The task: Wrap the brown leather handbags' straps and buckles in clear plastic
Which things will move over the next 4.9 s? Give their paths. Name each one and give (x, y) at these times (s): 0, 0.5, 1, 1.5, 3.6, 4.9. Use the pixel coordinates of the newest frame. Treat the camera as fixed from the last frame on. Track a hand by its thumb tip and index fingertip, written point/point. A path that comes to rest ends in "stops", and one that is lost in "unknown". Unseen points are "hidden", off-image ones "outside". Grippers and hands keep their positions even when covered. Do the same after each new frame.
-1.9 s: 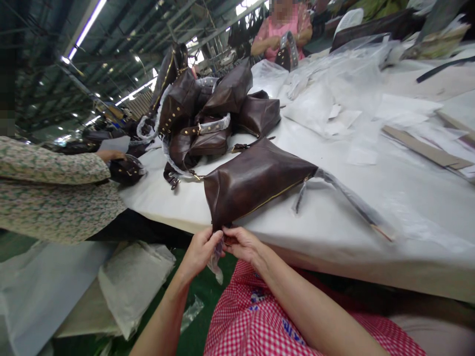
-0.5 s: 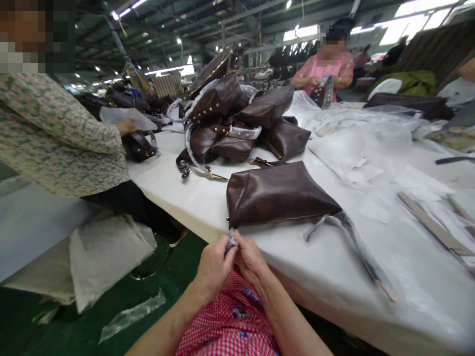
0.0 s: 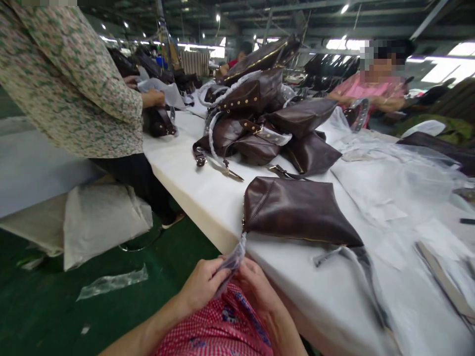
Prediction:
brown leather handbag with plastic-wrapped straps: (294, 211) (292, 208) (300, 202) (303, 201) (331, 207) hidden
left hand: (230, 270)/(227, 285) (238, 254)/(232, 268) (248, 215)/(245, 227) (238, 199)/(236, 203) (291, 241)/(289, 234) unknown
right hand: (240, 257)/(227, 258) (242, 237)/(230, 240) (240, 259)/(237, 256) outside/(321, 306) outside unknown

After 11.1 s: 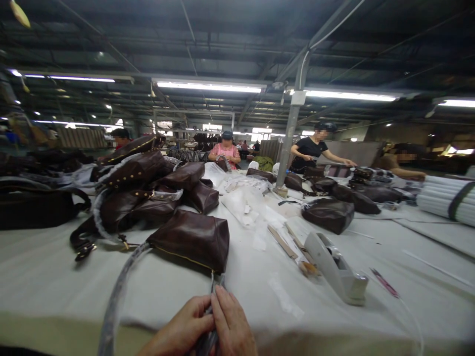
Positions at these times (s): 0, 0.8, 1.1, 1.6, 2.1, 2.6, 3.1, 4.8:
brown leather handbag with plastic-wrapped straps: (193, 240) (193, 241) (193, 241) (190, 243) (191, 239) (189, 239) (184, 240) (169, 246)
left hand: (229, 318)/(227, 319) (217, 341)/(218, 340) (217, 338)/(218, 339) (211, 327)/(216, 327) (213, 304)/(217, 309) (216, 300)/(216, 305) (211, 291)/(211, 295) (183, 283)/(186, 287)
right hand: (214, 327)/(210, 298) (226, 327)/(227, 315) (220, 332)/(220, 315) unknown

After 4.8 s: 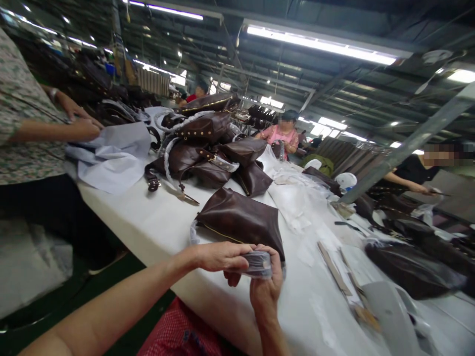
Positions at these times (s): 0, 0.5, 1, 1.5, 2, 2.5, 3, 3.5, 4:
brown leather handbag with plastic-wrapped straps: (239, 220) (244, 223) (247, 226) (253, 227) (261, 229) (263, 232) (260, 233) stops
left hand: (254, 268)/(252, 270) (257, 270)/(259, 270) (262, 280)/(257, 283) (260, 278)/(261, 283) (258, 282)/(254, 290) (266, 277)/(266, 288) (265, 296)/(270, 296) (263, 305)/(269, 303) (266, 286)/(266, 293)

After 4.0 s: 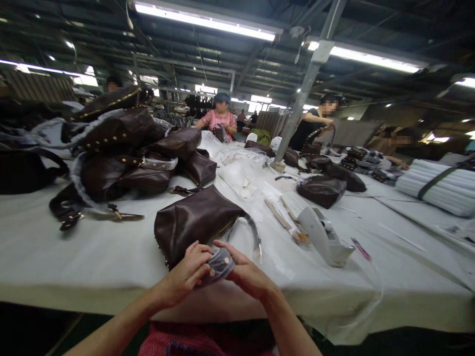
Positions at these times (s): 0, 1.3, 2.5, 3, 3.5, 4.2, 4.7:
brown leather handbag with plastic-wrapped straps: (196, 221) (200, 225) (204, 225) (206, 222) (218, 216) (210, 214) (205, 215)
left hand: (210, 267)/(215, 272) (209, 253)/(209, 263) (215, 269)/(217, 272) (230, 254)/(224, 257) (242, 217)/(230, 219) (242, 234)/(234, 240) (238, 238)/(233, 243)
right hand: (223, 274)/(218, 245) (232, 249)/(237, 254) (230, 261)/(227, 261) (233, 245)/(231, 245) (251, 235)/(248, 238) (285, 220)/(281, 220) (278, 214)/(282, 214)

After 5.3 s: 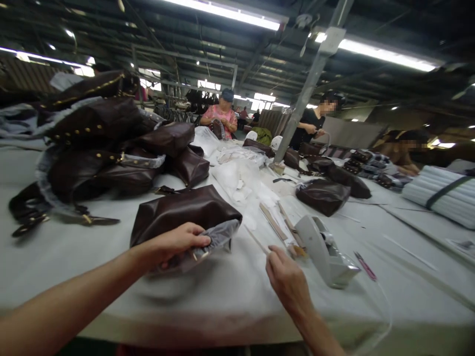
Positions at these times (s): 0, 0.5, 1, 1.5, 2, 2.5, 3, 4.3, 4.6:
brown leather handbag with plastic-wrapped straps: (184, 218) (185, 222) (178, 219) (177, 222) (177, 224) (179, 222) (180, 222) (182, 234) (184, 233)
brown paper strip: (261, 246) (248, 286) (238, 313) (224, 300) (219, 299) (213, 297) (211, 288) (205, 284) (205, 285)
left hand: (213, 242)/(208, 246) (213, 244)/(205, 245) (207, 240)/(200, 243) (206, 250)/(198, 248) (206, 251)/(199, 252) (205, 251)/(199, 251) (206, 256)/(203, 255) (207, 284)/(204, 284) (208, 286)/(210, 269)
right hand: (269, 258)/(265, 259) (245, 284)/(246, 272) (225, 291)/(231, 303) (213, 281)/(218, 290) (207, 278)/(212, 286) (203, 274)/(205, 280) (201, 258)/(201, 263) (210, 307)/(215, 296) (213, 310)/(208, 306)

